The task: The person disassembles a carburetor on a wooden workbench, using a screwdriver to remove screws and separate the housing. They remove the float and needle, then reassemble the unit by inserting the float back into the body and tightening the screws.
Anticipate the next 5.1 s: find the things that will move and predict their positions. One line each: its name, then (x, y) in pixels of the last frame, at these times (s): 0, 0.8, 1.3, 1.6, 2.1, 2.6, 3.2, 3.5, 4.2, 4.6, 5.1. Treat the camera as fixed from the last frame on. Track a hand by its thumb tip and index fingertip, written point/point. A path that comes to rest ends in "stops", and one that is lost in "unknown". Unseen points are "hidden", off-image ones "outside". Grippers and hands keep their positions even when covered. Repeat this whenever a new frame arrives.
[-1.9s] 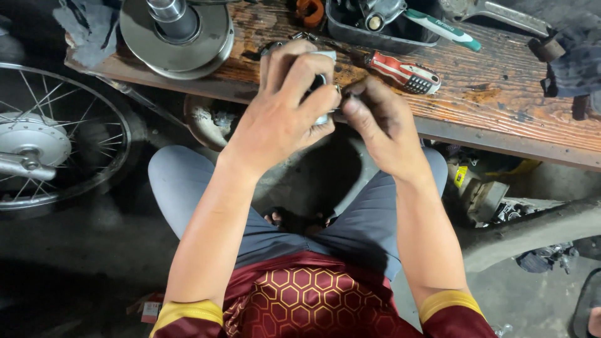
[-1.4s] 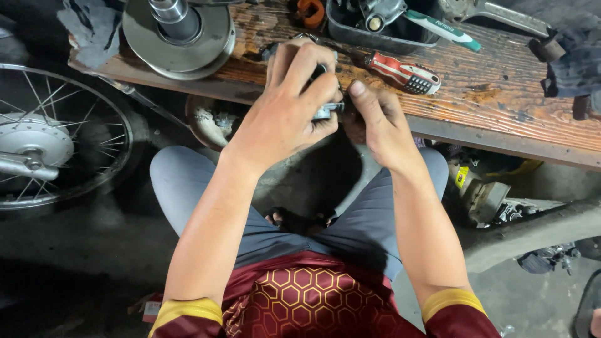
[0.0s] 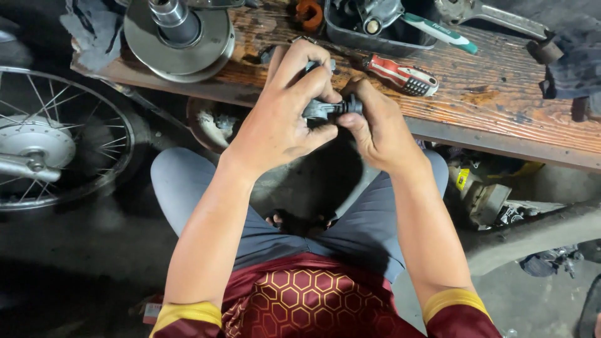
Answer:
grey metal carburetor body: (321, 107) (331, 101) (330, 104) (331, 106) (320, 96) (324, 101) (329, 95) (333, 97) stops
left hand: (332, 128)/(331, 98) (333, 122)/(357, 62) (344, 116)/(348, 80) (343, 122)/(345, 88) (347, 122)/(331, 79) (346, 124)/(335, 92) (352, 132)/(343, 78) (348, 128)/(355, 64) (348, 131)/(355, 78) stops
right hand: (339, 114)/(345, 98) (351, 119)/(344, 92) (373, 107)/(352, 79) (377, 91)/(381, 125) (351, 117)/(351, 86) (358, 124)/(369, 103) (365, 122)/(372, 94) (379, 94)/(375, 96) (381, 91)/(377, 100) (378, 100)/(378, 96) (375, 95)/(369, 98)

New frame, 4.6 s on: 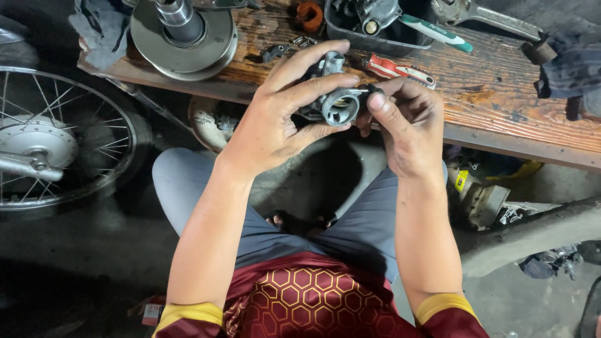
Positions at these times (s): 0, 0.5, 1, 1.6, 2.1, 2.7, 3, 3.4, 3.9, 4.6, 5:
grey metal carburetor body: (334, 97) (333, 97) (334, 99) (311, 72) (304, 61) (309, 64) (311, 64) (310, 65) (310, 66) (314, 72) (311, 67)
red and white screwdriver: (383, 67) (383, 67) (383, 67) (385, 68) (406, 77) (368, 99) (367, 101) (368, 101) (368, 102) (362, 106) (349, 113)
left hand: (345, 131)/(356, 82) (346, 129)/(353, 81) (347, 137)/(354, 88) (327, 94)/(328, 59) (321, 81)/(318, 44) (322, 86)/(321, 47) (323, 87)/(322, 47) (321, 88)/(321, 49) stops
right hand: (377, 100)/(376, 97) (373, 96)/(368, 99) (383, 85)/(365, 94) (390, 91)/(412, 64) (414, 95)/(437, 78) (382, 122)/(406, 109) (381, 123)/(407, 111) (384, 123)/(406, 112) (383, 122)/(405, 113) (374, 126)/(390, 109) (363, 146)/(350, 135)

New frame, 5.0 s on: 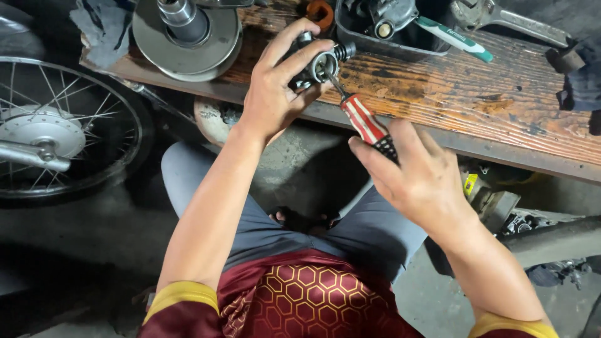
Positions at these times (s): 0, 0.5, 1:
red and white screwdriver: (356, 112) (373, 105) (376, 100)
right hand: (370, 146)/(357, 135) (378, 126)/(414, 89) (394, 126)/(430, 95)

